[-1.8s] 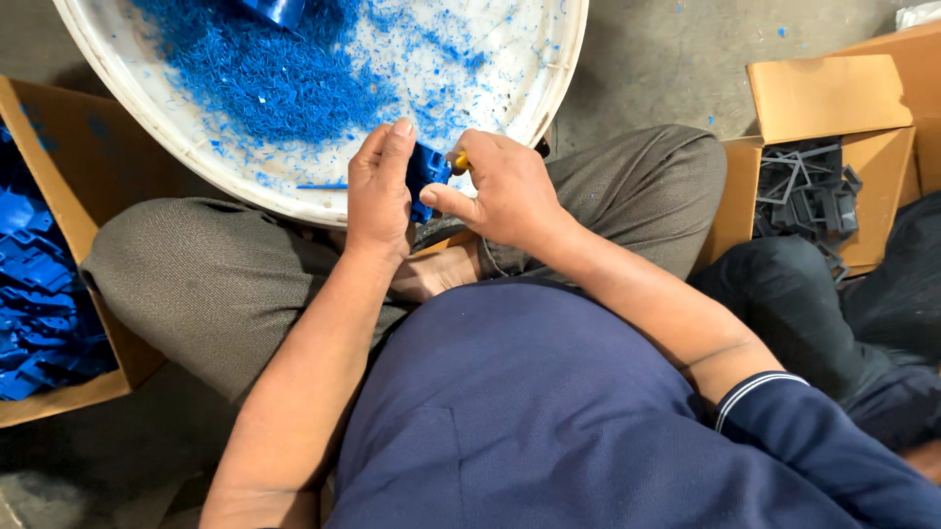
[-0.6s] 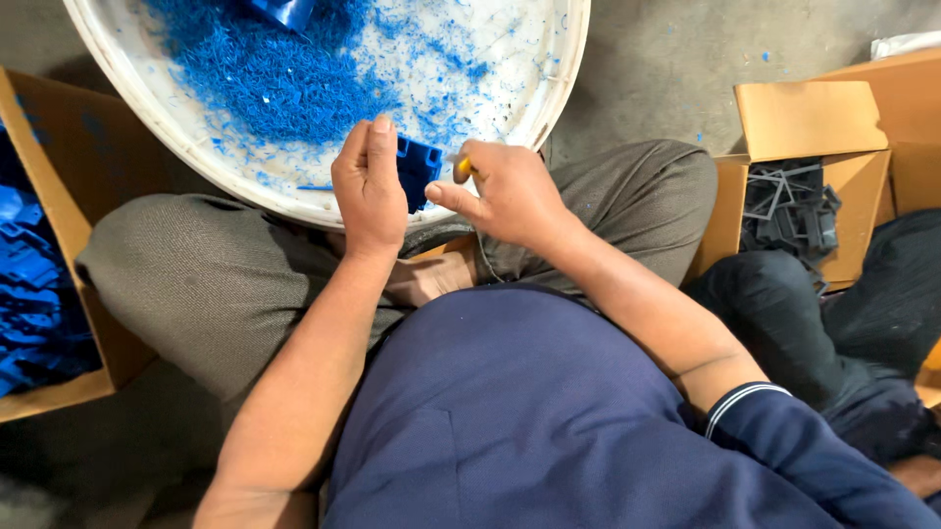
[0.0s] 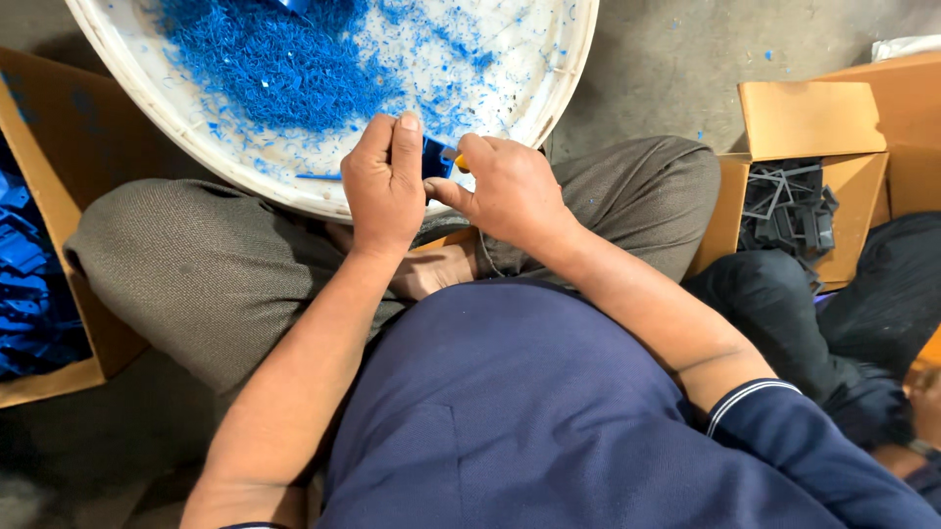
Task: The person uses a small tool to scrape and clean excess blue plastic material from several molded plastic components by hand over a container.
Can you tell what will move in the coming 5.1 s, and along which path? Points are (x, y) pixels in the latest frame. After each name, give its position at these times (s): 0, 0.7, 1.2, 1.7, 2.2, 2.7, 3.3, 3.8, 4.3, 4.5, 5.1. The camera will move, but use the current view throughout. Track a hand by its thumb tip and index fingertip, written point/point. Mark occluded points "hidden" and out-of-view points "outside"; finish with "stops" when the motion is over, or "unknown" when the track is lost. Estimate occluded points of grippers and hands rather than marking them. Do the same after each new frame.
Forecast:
blue molded plastic part: (434, 159) (421, 139) (423, 143) (429, 149) (424, 170) (424, 170) (425, 162) (426, 162) (424, 164) (424, 163) (411, 175)
yellow-handled trimming knife: (460, 160) (469, 155) (466, 168) (474, 147) (458, 160) (454, 162) (457, 180) (457, 165) (456, 166) (457, 168) (439, 176)
left hand: (409, 117)/(412, 149) (416, 125)/(409, 137) (430, 143)/(412, 139) (422, 129)/(414, 132) (412, 123)/(410, 145) (418, 124)/(414, 146) (417, 121)/(413, 142) (416, 119)/(411, 143) (414, 117)/(409, 143) (415, 119)/(410, 144) (400, 132)/(400, 149)
right hand: (429, 186)/(468, 161) (436, 184)/(465, 160) (428, 182)/(472, 181) (436, 182)/(468, 153) (420, 225)/(458, 158) (418, 220)/(453, 158) (418, 211)/(461, 178) (421, 213)/(461, 171) (418, 212)/(457, 164) (421, 213)/(457, 167) (414, 224)/(444, 177)

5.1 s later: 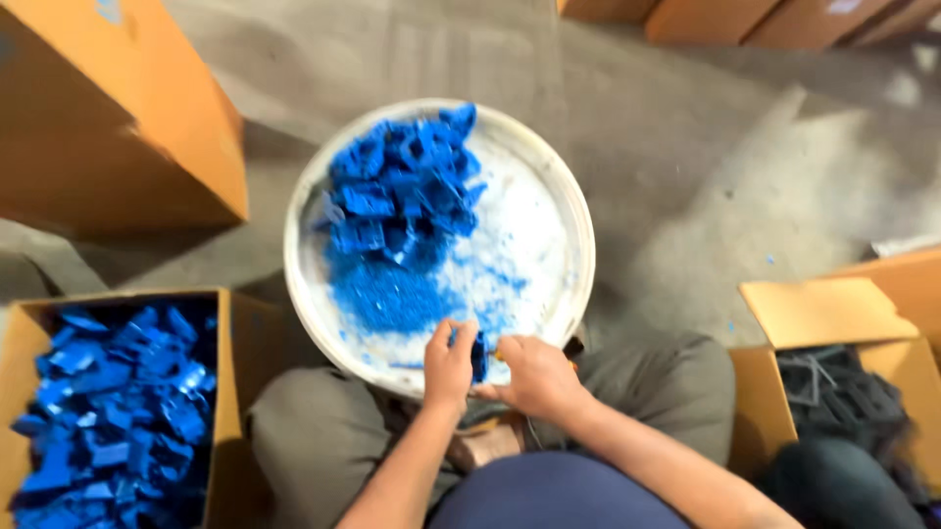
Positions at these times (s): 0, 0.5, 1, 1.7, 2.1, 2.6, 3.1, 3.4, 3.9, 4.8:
blue molded plastic part: (478, 354) (474, 330) (483, 337) stops
yellow-handled trimming knife: (498, 354) (497, 349) (520, 352) (515, 352) (520, 335) (514, 340) stops
left hand: (471, 323)/(470, 335) (466, 303)/(466, 317) (455, 307)/(462, 315) (457, 312)/(467, 318) (472, 311)/(464, 313) (475, 309)/(471, 318) (476, 309)/(471, 318) (476, 309)/(471, 320) stops
right hand: (479, 391)/(502, 355) (473, 371)/(504, 356) (494, 370)/(519, 356) (492, 354)/(520, 361) (492, 362)/(512, 336) (491, 365)/(514, 340) stops

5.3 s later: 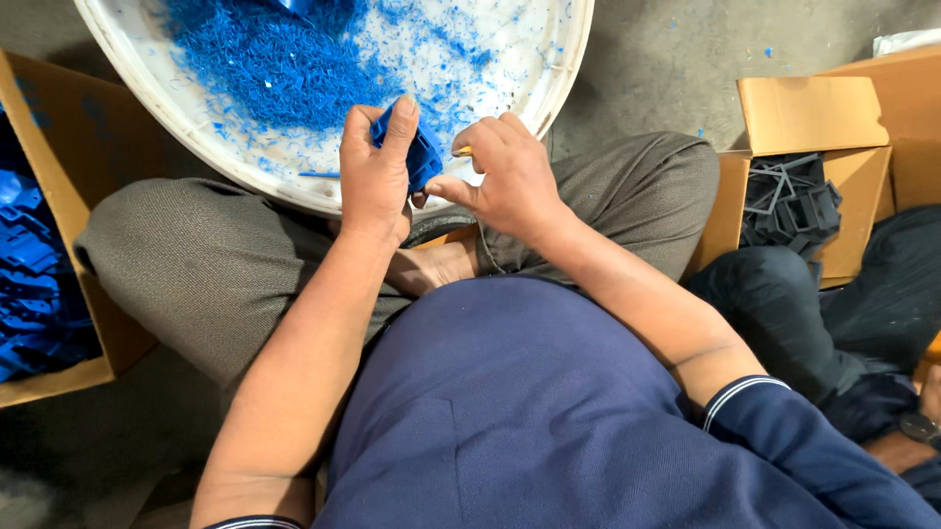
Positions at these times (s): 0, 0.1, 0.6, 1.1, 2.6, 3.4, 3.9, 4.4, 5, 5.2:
blue molded plastic part: hidden hidden hidden hidden (337, 168) (385, 163) (414, 161) (415, 120) (374, 168) (375, 163)
yellow-handled trimming knife: (463, 150) (458, 154) (454, 171) (460, 177) hidden (531, 210) (486, 122) (477, 136) (466, 152) (472, 140)
left hand: (405, 106)/(397, 129) (405, 103)/(397, 126) (433, 122)/(411, 135) (426, 127)/(413, 135) (316, 126)/(311, 141) unknown
right hand: (428, 191)/(460, 149) (426, 194)/(455, 151) (428, 207)/(464, 174) (427, 213)/(463, 176) (399, 189)/(381, 165) (450, 174)/(443, 137) (478, 140)/(476, 114) (445, 102)/(441, 72) (467, 167)/(452, 142) (469, 168)/(452, 144)

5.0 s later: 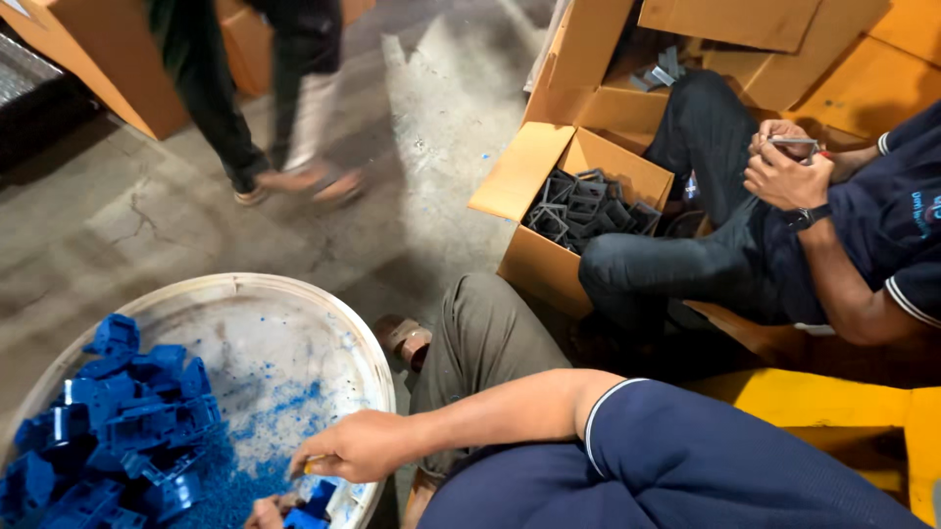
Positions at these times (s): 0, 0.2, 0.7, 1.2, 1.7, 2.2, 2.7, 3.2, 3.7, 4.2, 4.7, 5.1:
blue molded plastic part: (310, 510) (307, 507) (286, 464) (294, 502) (294, 495) (295, 496) (294, 496) (292, 495) (291, 494) (289, 497) stops
yellow-handled trimming knife: (312, 466) (305, 458) (287, 438) (288, 484) (288, 483) (291, 486) (297, 488) stops
left hand: (257, 478)/(271, 480) (250, 494)/(263, 490) (243, 439)/(248, 440) (252, 476)/(252, 480) (253, 469)/(251, 473) (253, 470)/(250, 479) (250, 471)/(251, 478) (253, 470)/(253, 477) (252, 468)/(251, 477) (245, 474)/(248, 482) (245, 474)/(246, 481) (237, 483)/(244, 485)
right hand: (320, 474)/(298, 472) (315, 480)/(294, 478) (294, 501)/(284, 438) outside/(291, 480) outside/(291, 478) outside/(296, 482) outside/(302, 483) outside/(306, 484) outside/(302, 486) outside/(300, 487) outside/(310, 487) (289, 521)/(307, 485)

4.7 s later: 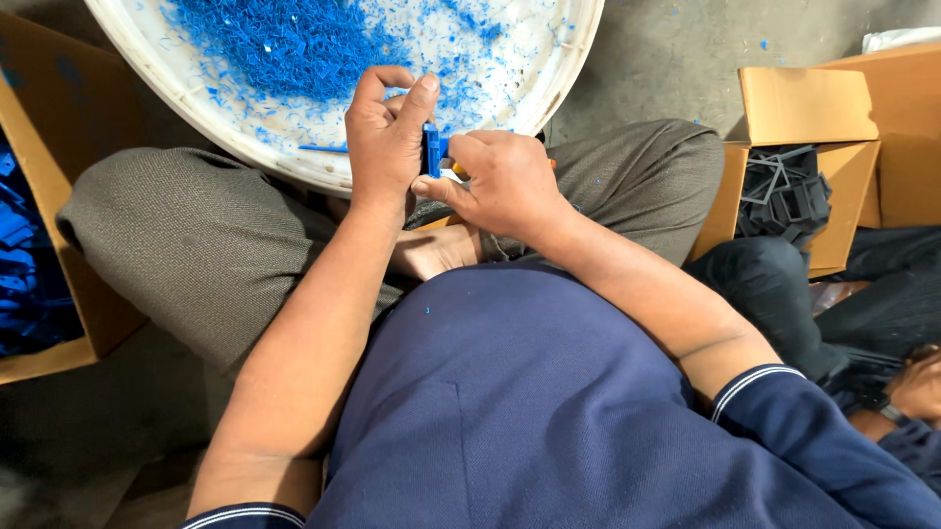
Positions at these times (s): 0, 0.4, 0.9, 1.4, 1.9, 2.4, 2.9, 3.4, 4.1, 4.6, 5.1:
blue molded plastic part: (434, 150) (427, 142) (437, 134) (438, 138) (441, 129) (431, 112) (433, 110) (424, 127) (415, 144) stops
yellow-handled trimming knife: (459, 169) (458, 160) (479, 120) (471, 134) (469, 142) (470, 126) (469, 138) (469, 145) (452, 150) (456, 153) (460, 154)
left hand: (432, 81)/(415, 86) (414, 78)/(407, 85) (414, 76)/(430, 110) (420, 78)/(434, 113) (421, 77)/(420, 114) (417, 102)/(414, 105) (425, 114)/(418, 111) (412, 79)/(410, 106) (399, 73)/(396, 117) (406, 75)/(397, 122) (407, 75)/(399, 121)
right hand: (417, 189)/(463, 170) (427, 173)/(464, 165) (436, 168)/(476, 125) (424, 183)/(471, 136) (438, 153)/(471, 163) (431, 150)/(472, 139) (432, 148)/(476, 153) (436, 162)/(455, 146) (441, 149)/(435, 140) (439, 153)/(437, 143) (438, 156)/(436, 139)

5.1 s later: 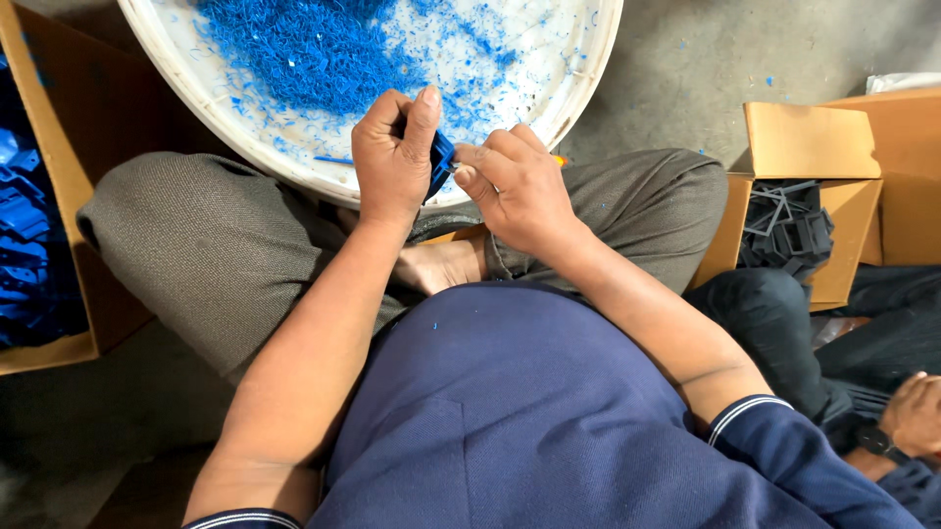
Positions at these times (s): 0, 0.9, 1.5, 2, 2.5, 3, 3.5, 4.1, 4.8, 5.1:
blue molded plastic part: (438, 160) (449, 148) (446, 155) (445, 155) (443, 153) (440, 152) (440, 153) (435, 144) (442, 134) (442, 145)
yellow-handled trimming knife: (479, 172) (488, 148) (477, 156) (469, 165) (469, 173) (469, 170) (471, 170) (477, 175) (479, 171) (485, 142)
left hand: (433, 95)/(421, 138) (452, 99)/(438, 133) (453, 106)/(442, 137) (448, 102)/(437, 137) (444, 98)/(431, 135) (436, 92)/(432, 128) (433, 91)/(429, 131) (402, 81)/(410, 118) (398, 87)/(416, 114) (409, 88)/(416, 120)
right hand: (458, 173)/(457, 157) (444, 195)/(479, 144) (436, 213)/(476, 152) (433, 206)/(472, 163) (437, 201)/(472, 174) (440, 200)/(471, 173) (438, 200)/(472, 172) (436, 187)/(477, 181) (445, 167)/(479, 180) (489, 132)/(486, 141)

